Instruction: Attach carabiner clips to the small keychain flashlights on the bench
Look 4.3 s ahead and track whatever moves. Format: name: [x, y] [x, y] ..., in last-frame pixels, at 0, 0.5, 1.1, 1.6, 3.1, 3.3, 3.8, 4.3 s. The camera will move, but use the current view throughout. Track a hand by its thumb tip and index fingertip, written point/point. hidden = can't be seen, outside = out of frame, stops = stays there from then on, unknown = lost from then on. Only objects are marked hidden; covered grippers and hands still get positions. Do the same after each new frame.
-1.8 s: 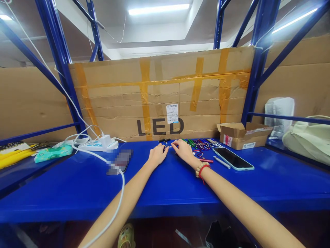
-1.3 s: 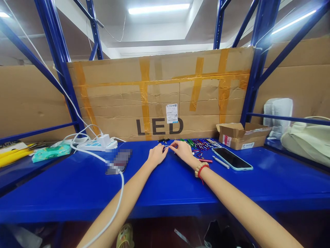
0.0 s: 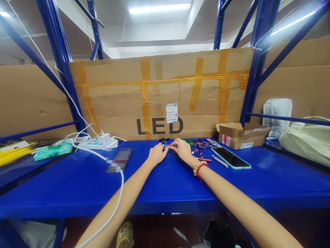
small metal carabiner clip: [169, 146] [169, 146] [170, 142] [169, 142] [168, 139] [168, 139] [167, 140] [165, 144]
left hand: [168, 146]/[166, 151] [168, 146]/[166, 151] [166, 144]/[163, 149] [167, 143]/[164, 147] [172, 145]/[170, 153] [172, 144]/[169, 151] [167, 142]/[166, 144] [166, 146]/[168, 151]
right hand: [169, 146]/[170, 147] [169, 145]/[170, 146] [171, 141]/[171, 143] [170, 142]/[170, 143] [169, 138]/[169, 140] [170, 138]/[169, 139] [169, 139]/[168, 140] [165, 144]/[165, 145]

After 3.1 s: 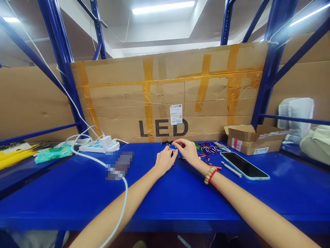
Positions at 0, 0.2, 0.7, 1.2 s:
left hand: [176, 149]/[174, 158] [176, 149]/[173, 155] [171, 146]/[170, 148] [170, 150]/[172, 156]
right hand: [174, 142]/[173, 143] [174, 142]/[173, 143] [173, 143]/[172, 144] [169, 148]/[169, 150]

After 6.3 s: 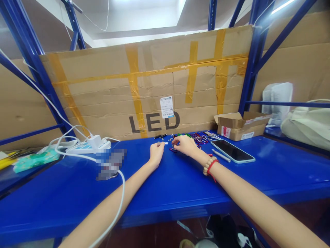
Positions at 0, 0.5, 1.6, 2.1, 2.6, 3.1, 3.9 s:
small dark keychain flashlight: hidden hidden [157, 143] [159, 144] [161, 146] [163, 149] [168, 152]
small colored carabiner clip: [173, 145] [165, 139] [162, 140] [169, 132] [162, 144] [163, 146] [169, 150]
right hand: [176, 146]/[172, 144] [168, 140]/[165, 138] [163, 141]/[162, 141] [169, 132]/[169, 133] [163, 143]/[163, 145] [162, 146]/[163, 147] [169, 149]/[173, 151]

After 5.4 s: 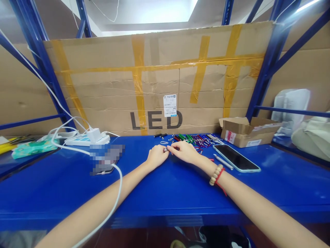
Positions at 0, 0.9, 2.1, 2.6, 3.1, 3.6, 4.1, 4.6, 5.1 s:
small dark keychain flashlight: [166, 149] [169, 154] hidden hidden [163, 148] [160, 146] [161, 148] [157, 150] [166, 152]
left hand: [167, 150]/[168, 156] [170, 153]/[168, 156] [164, 143]/[161, 149] [164, 143]/[161, 150] [166, 145]/[163, 154] [162, 143]/[160, 151] [163, 139]/[166, 148] [157, 142]/[162, 146] [169, 151]/[166, 159]
right hand: [169, 146]/[173, 155] [166, 152]/[174, 160] [178, 146]/[177, 145] [182, 148]/[178, 147] [185, 149]/[179, 147] [179, 148]/[177, 147] stops

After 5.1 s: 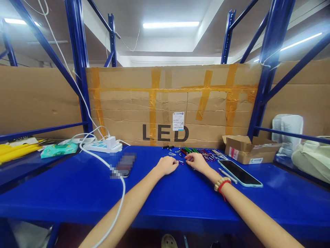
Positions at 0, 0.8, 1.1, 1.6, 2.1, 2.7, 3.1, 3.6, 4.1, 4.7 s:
small red carabiner clip: [186, 159] [186, 160] [185, 160] [185, 160] [185, 160] [185, 160] [185, 160] [186, 161] [186, 161] [184, 152]
right hand: [188, 161]/[184, 159] [187, 162]/[184, 160] [186, 162]/[184, 161] [185, 162]/[184, 161] [186, 161]/[184, 161] [187, 161]/[184, 161] [187, 162]/[184, 162] [186, 163]/[186, 162] [187, 162]/[186, 162] [185, 154]/[183, 153]

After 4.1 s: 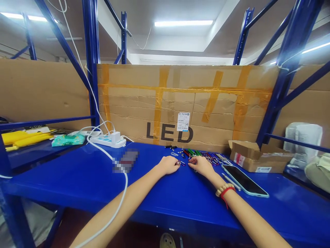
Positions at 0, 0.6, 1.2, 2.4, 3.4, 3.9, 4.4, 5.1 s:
small dark keychain flashlight: [177, 163] [178, 163] [177, 163] [171, 155] [175, 162] stops
small red carabiner clip: [189, 162] [187, 153] [187, 153] [179, 153] [177, 160] stops
left hand: [179, 164]/[176, 169] [179, 164]/[176, 168] [179, 164]/[177, 168] [174, 152]/[175, 161] [178, 162]/[176, 168] [177, 165]/[176, 170] [176, 165]/[176, 169] [176, 163]/[176, 167]
right hand: [190, 164]/[189, 163] [188, 155]/[186, 154] [189, 154]/[186, 154] [180, 153]/[180, 153] [177, 158]/[178, 160] [180, 162]/[181, 167] stops

